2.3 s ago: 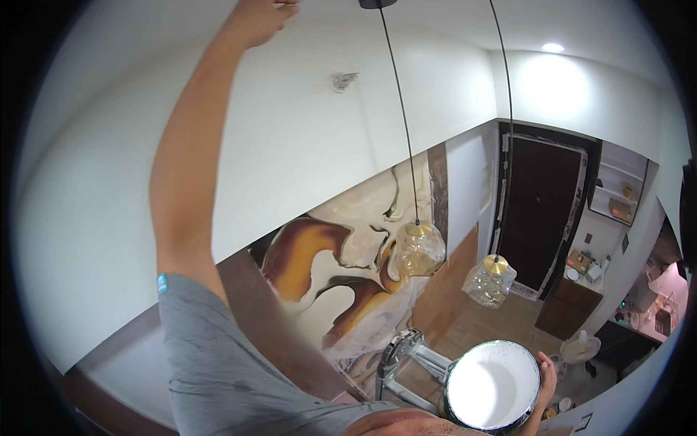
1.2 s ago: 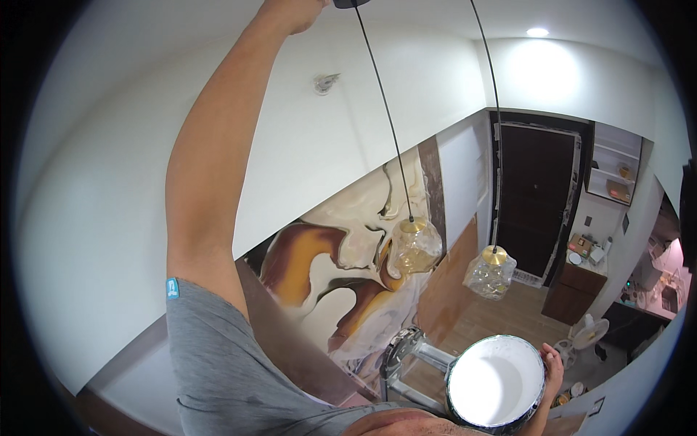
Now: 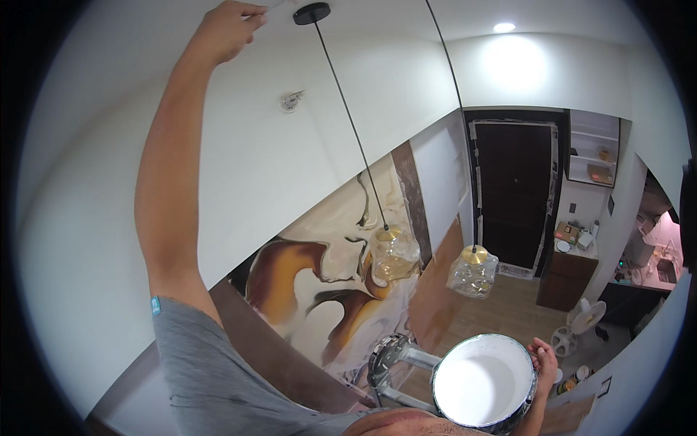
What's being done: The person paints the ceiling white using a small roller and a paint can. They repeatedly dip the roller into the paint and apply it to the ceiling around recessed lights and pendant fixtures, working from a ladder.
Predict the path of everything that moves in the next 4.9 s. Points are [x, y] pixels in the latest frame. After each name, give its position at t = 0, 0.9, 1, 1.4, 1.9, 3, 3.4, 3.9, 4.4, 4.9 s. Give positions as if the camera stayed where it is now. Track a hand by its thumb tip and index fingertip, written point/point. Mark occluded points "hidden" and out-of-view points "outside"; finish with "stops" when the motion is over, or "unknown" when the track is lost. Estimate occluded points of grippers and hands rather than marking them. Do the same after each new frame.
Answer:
small paint roller with red and yellow handle: [267, 11] [466, 151] [524, 162] [533, 171] outside outside outside outside outside [345, 1]
left hand: [262, 16]/[261, 9] [445, 207]/[484, 203] [511, 230]/[541, 220] [537, 226]/[565, 214] [434, 319]/[444, 309] [424, 335]/[430, 328] [426, 338]/[431, 330] stops
right hand: [542, 348]/[537, 340] [588, 290]/[580, 263] [549, 279]/[536, 246] [529, 257]/[529, 253] outside outside outside outside outside outside/[349, 1]

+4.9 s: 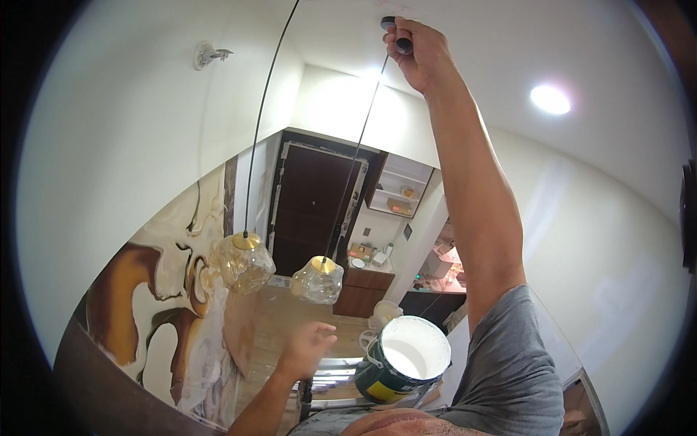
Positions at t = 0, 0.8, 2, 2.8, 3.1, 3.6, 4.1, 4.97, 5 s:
small paint roller with red and yellow handle: [396, 26] [393, 28] [333, 30] [519, 230] [486, 258] [461, 260] [441, 261] [442, 292] [444, 292]
left hand: [334, 341]/[332, 332] [335, 341]/[334, 333] [339, 343]/[338, 334] [326, 336]/[327, 333] [312, 337]/[314, 337] [300, 338]/[299, 340] [301, 342]/[297, 341] [317, 350]/[319, 346] [316, 351]/[320, 348]
right hand: [397, 19]/[402, 31] [385, 27]/[382, 36] [331, 25]/[332, 29] [491, 281]/[492, 253] [468, 292]/[468, 277] [442, 283]/[444, 272] [425, 290]/[425, 278] [478, 310]/[473, 289] [483, 310]/[476, 291]

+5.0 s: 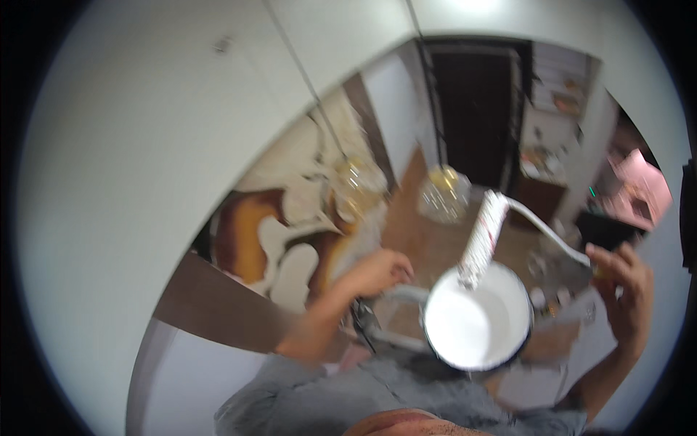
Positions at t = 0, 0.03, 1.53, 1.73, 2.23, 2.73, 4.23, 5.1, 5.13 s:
small paint roller with red and yellow handle: [550, 234] [553, 236] [497, 303] [502, 296] [501, 298] [507, 302] hidden hidden hidden
left hand: [399, 279]/[406, 275] [397, 279]/[406, 276] [406, 283]/[409, 275] [405, 283]/[408, 275] [406, 282]/[408, 274] [407, 283]/[408, 274] [417, 294]/[424, 286] [419, 308]/[428, 295] [419, 308]/[428, 295]
right hand: [597, 283]/[595, 244] [602, 286]/[597, 249] [549, 316]/[526, 301] [556, 315]/[534, 299] [550, 315]/[527, 301] [556, 322]/[531, 302] unknown

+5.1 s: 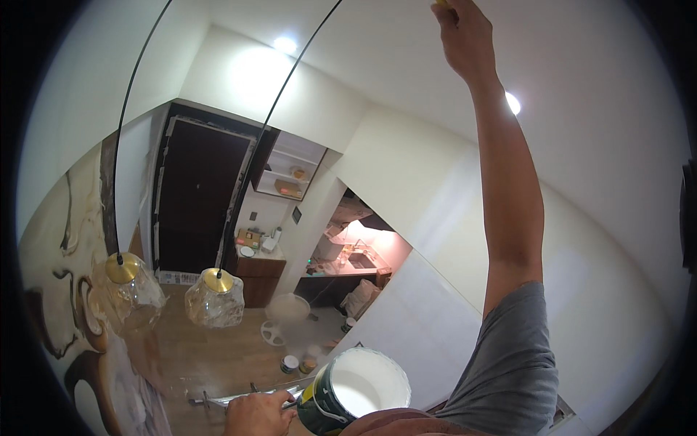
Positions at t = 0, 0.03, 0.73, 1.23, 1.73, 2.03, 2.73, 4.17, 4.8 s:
small paint roller with red and yellow handle: [440, 4] [448, 7] [479, 21] [480, 0] [533, 76] [498, 5] [535, 74] [525, 86] outside
right hand: [448, 15]/outside [454, 20]/outside [479, 59]/[481, 32] [490, 37]/[487, 8] [528, 116]/[532, 90] [502, 42]/[501, 12] [536, 115]/[538, 88] [520, 123]/[524, 98] outside

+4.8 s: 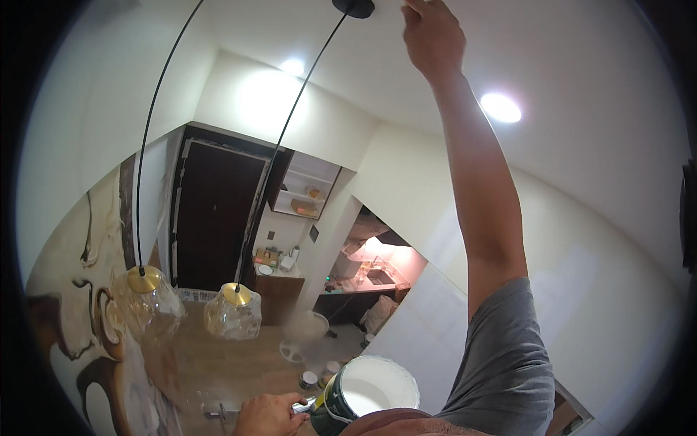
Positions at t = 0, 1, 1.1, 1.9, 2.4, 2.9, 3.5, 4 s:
small paint roller with red and yellow handle: [412, 4] [434, 39] [419, 23] [439, 53] [457, 151] [426, 309] [389, 349] [384, 375]
green can of white paint: [366, 392] [366, 392] [366, 392] [366, 392] [366, 392] [366, 394] [405, 386] [409, 380]
left hand: [309, 422]/[303, 404] [304, 422]/[305, 407] [306, 422]/[307, 406] [299, 422]/[302, 408] [287, 400]/[287, 390] [301, 372]/[310, 379] [389, 389]/[370, 382] [399, 390]/[394, 395]
right hand: [415, 12]/outside [439, 69]/[437, 49] [424, 53]/[420, 32] [443, 82]/[444, 63] [447, 185]/[447, 166] [411, 337]/[410, 330] [380, 384]/[383, 379] [386, 403]/[376, 397]

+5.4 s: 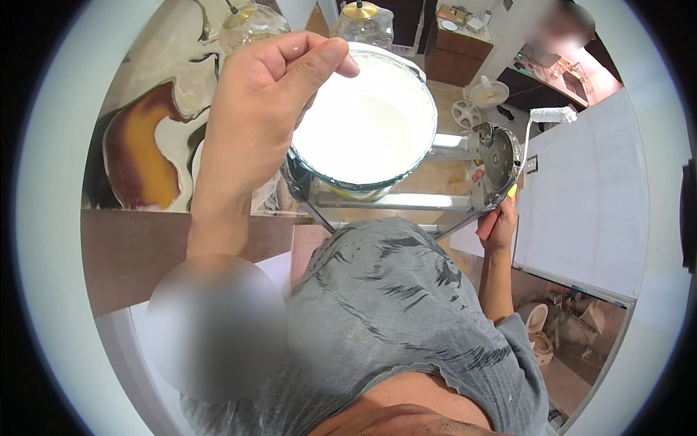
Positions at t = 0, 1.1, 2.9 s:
small paint roller with red and yellow handle: [524, 161] [499, 160] [464, 237]
green can of white paint: [362, 122] [336, 132] [313, 149]
left hand: [342, 45]/[350, 68] [251, 119]/[261, 109] [242, 170]/[272, 121]
right hand: [500, 190]/[496, 170] [486, 188]/[471, 174] [489, 212]/[473, 202]

